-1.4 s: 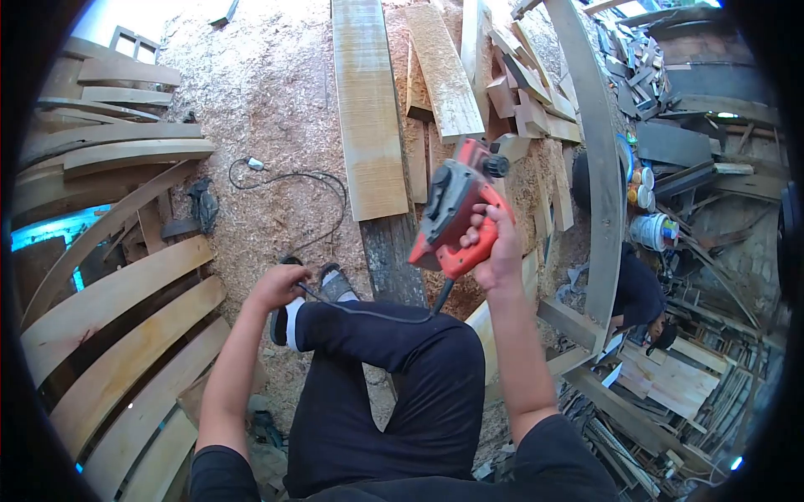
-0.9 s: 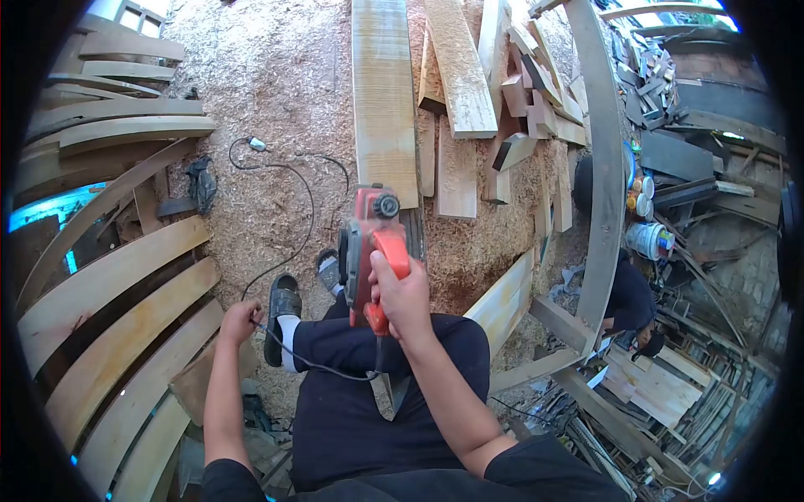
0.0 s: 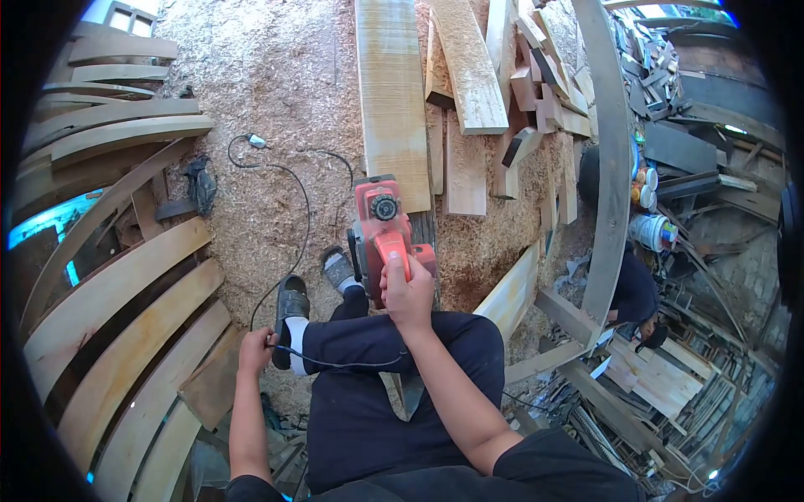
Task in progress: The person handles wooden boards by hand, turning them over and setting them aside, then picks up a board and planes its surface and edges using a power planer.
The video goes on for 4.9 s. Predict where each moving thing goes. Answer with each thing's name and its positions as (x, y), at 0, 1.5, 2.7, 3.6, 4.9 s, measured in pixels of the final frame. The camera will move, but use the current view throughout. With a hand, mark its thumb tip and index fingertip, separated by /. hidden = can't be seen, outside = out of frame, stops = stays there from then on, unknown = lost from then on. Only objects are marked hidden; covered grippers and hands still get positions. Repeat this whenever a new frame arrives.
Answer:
red power planer: (386, 242) (349, 15) outside (424, 7) (429, 111)
black power cord: (274, 346) (177, 201) outside (221, 42) (293, 128)
left hand: (277, 336)/(271, 337) (178, 182)/(173, 189) outside (209, 47)/(214, 39) (284, 136)/(283, 121)
right hand: (392, 254)/(384, 273) outside/(354, 21) outside (456, 8)/(441, 23) (454, 119)/(442, 139)

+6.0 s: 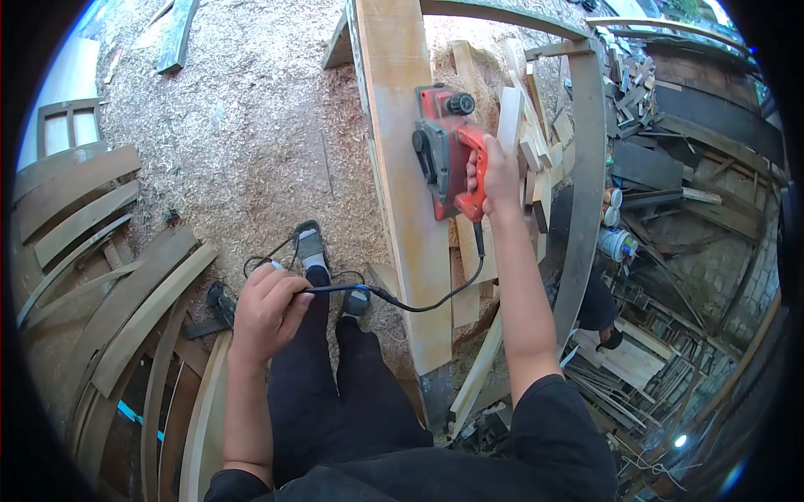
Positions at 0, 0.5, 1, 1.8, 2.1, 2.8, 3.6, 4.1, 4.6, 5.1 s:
red power planer: (450, 152) (434, 50) (442, 64) (448, 366) (446, 366) (443, 339) (434, 255) (422, 159) (404, 60) (419, 33)
black power cord: (320, 290) (266, 255) (273, 308) (439, 438) (447, 439) (416, 428) (337, 340) (275, 289) (217, 254) (265, 292)
left hand: (309, 294)/(305, 290) (266, 265)/(261, 260) (276, 318)/(266, 310) (418, 433)/(406, 429) (424, 435)/(414, 431) (397, 419)/(386, 415) (337, 351)/(321, 344) (293, 309)/(273, 301) (238, 270)/(228, 272) (276, 317)/(264, 301)
right hand: (487, 136)/(474, 157) (467, 14)/(457, 34) (478, 34)/(460, 50) (466, 387)/(457, 392) (464, 390)/(455, 394) (463, 361)/(454, 368) (462, 267)/(451, 283) (461, 149)/(446, 172) (441, 26)/(430, 47) outside/(435, 3)

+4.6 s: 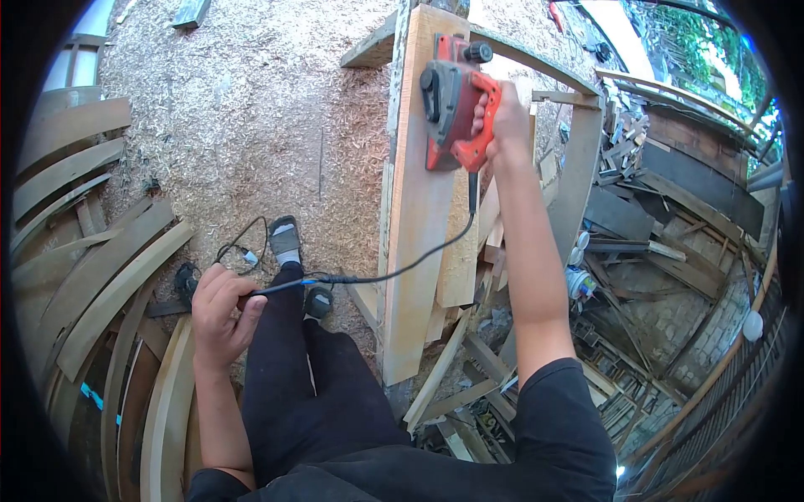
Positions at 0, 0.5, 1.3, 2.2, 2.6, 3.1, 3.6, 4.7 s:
red power planer: (455, 103) (474, 81) (464, 369) (454, 334) (456, 340) (465, 356) stops
long pale wooden board: (422, 188) (422, 188) (422, 188) (422, 188) (422, 188) (422, 188) (396, 257) (522, 270)
black power cord: (268, 290) (299, 322) (390, 408) (403, 409) (392, 410) (375, 391) stops
left hand: (267, 295)/(254, 294) (291, 338)/(278, 321) (364, 403)/(352, 400) (381, 414)/(362, 418) (374, 409)/(358, 413) (378, 413)/(369, 400) (394, 392)/(389, 382) outside
right hand: (500, 82)/(485, 100) (523, 48)/(500, 55) (491, 361)/(482, 366) (478, 328)/(471, 329) (475, 341)/(472, 336) (424, 386)/(429, 374) (410, 382)/(420, 367) outside

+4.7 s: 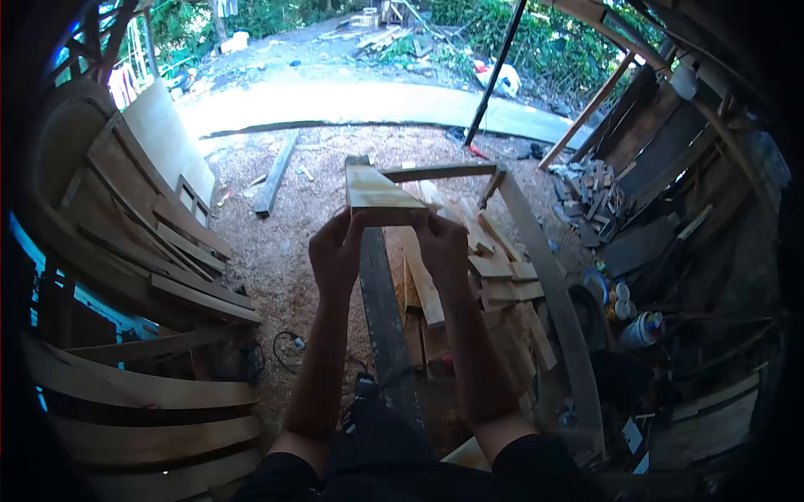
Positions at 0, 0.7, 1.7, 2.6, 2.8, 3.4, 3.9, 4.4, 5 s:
long pale wooden board: (374, 195) (376, 184) (343, 187) (346, 189) (344, 190) (344, 188) (342, 193) (346, 191) (366, 209)
left hand: (360, 216)/(355, 205) (361, 202)/(353, 195) (292, 217)/(296, 218) (303, 223)/(309, 223) (302, 226)/(307, 226) (306, 225)/(310, 230) (300, 231)/(306, 232) (311, 232)/(315, 234) (338, 252)/(334, 244)
right hand: (416, 210)/(417, 206) (417, 198)/(417, 198) (351, 194)/(355, 193) (363, 201)/(366, 191) (358, 201)/(363, 191) (362, 192)/(367, 186) (351, 191)/(356, 181) (360, 192)/(366, 183) (394, 248)/(390, 242)

